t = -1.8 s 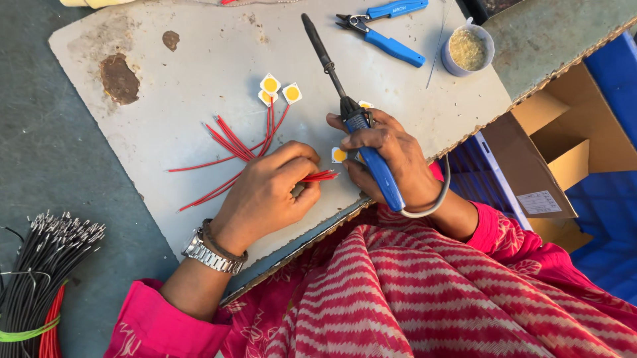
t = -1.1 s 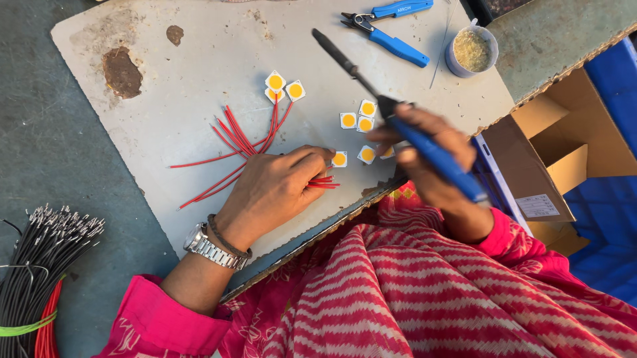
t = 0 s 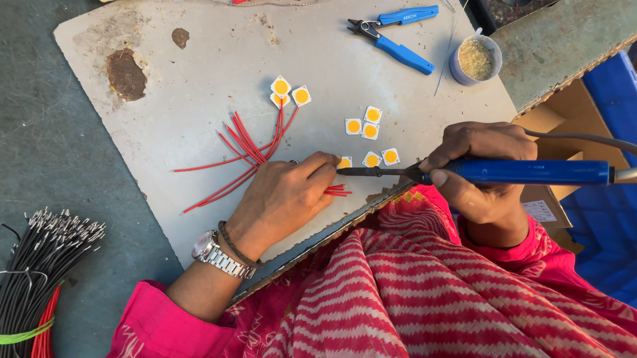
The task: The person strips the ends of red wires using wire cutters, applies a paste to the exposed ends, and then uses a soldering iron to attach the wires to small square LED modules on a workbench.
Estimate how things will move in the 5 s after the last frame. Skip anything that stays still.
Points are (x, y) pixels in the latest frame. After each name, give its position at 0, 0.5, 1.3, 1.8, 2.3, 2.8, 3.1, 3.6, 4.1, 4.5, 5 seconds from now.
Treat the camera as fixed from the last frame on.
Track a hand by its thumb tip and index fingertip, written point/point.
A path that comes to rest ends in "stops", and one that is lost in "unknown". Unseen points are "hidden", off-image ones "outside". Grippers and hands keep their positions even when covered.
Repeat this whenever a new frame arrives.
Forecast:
blue soldering iron: (468, 172) (472, 169) (469, 186) (496, 156) (407, 134) (379, 138) (378, 141) (378, 146) (496, 154) (489, 169) (478, 195)
small bunch of red wires: (279, 173) (279, 174) (271, 179) (270, 176) (246, 152) (284, 174) stops
square yellow LED module: (344, 163) (343, 164) (337, 170) (341, 168) (316, 100) stops
square yellow LED module: (371, 160) (371, 160) (371, 160) (371, 160) (371, 160) (355, 172) stops
left hand: (333, 193)/(328, 173) (333, 194)/(327, 176) (324, 198)/(322, 182) (326, 194)/(319, 181) (306, 148)/(309, 133) (332, 195)/(328, 182) (335, 197)/(334, 182) (335, 206)/(331, 186) (332, 203)/(334, 183) stops
right hand: (438, 171)/(439, 163) (442, 170)/(441, 160) (432, 185)/(435, 182) (490, 156)/(484, 143) (386, 167)/(396, 143) (361, 173)/(370, 150) (360, 180)/(368, 155) (363, 178)/(372, 160) (519, 155)/(506, 135) (474, 167)/(465, 162) (448, 189)/(450, 184)

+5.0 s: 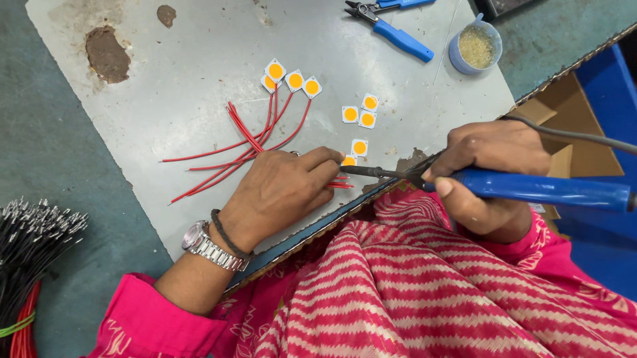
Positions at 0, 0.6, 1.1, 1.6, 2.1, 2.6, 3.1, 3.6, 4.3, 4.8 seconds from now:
blue soldering iron: (473, 182) (482, 166) (468, 118) (391, 114) (377, 123) (373, 125) (387, 134) (480, 167) (472, 176) (480, 171)
small bunch of red wires: (280, 164) (277, 168) (272, 165) (226, 134) (285, 159) (279, 162) (279, 169) (280, 171) (278, 169) (283, 167)
square yellow LED module: (348, 162) (346, 164) (344, 164) (276, 55) (334, 90) stops
square yellow LED module: (359, 147) (359, 147) (359, 147) (359, 147) (351, 157) (347, 158) stops
left hand: (328, 191)/(331, 169) (328, 194)/(326, 174) (326, 191)/(322, 175) (292, 124)/(285, 109) (331, 164)/(333, 138) (330, 181)/(325, 171) (333, 201)/(329, 171) (329, 199)/(327, 173) (330, 195)/(326, 173) (335, 193)/(334, 163)
right hand: (444, 176)/(446, 172) (455, 159)/(454, 158) (477, 138)/(468, 106) (373, 148)/(381, 130) (359, 161)/(368, 137) (355, 163)/(363, 139) (377, 160)/(381, 139) (473, 164)/(462, 158) (441, 173)/(441, 166) (451, 163)/(448, 160)

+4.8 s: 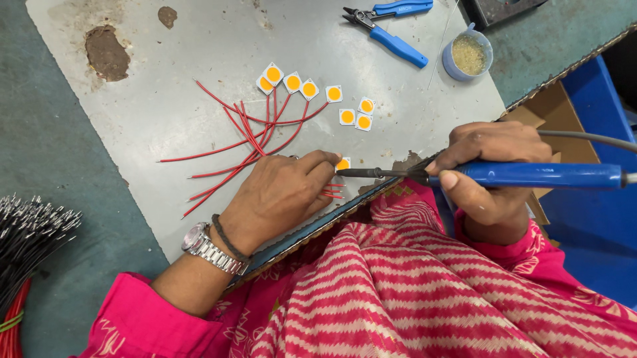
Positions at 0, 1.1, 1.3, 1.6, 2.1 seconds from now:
blue soldering iron: (473, 175) (580, 118) (593, 113) (572, 104) (562, 92)
small bunch of red wires: (279, 169) (268, 172) (262, 176) stops
square yellow LED module: (342, 164) (337, 170) stops
left hand: (330, 196)/(330, 167) (323, 204)/(322, 177) (313, 207)/(318, 180) stops
right hand: (444, 167)/(441, 164) (581, 108)/(562, 110) (598, 96)/(582, 102) (569, 90)/(555, 93) (559, 75)/(547, 82)

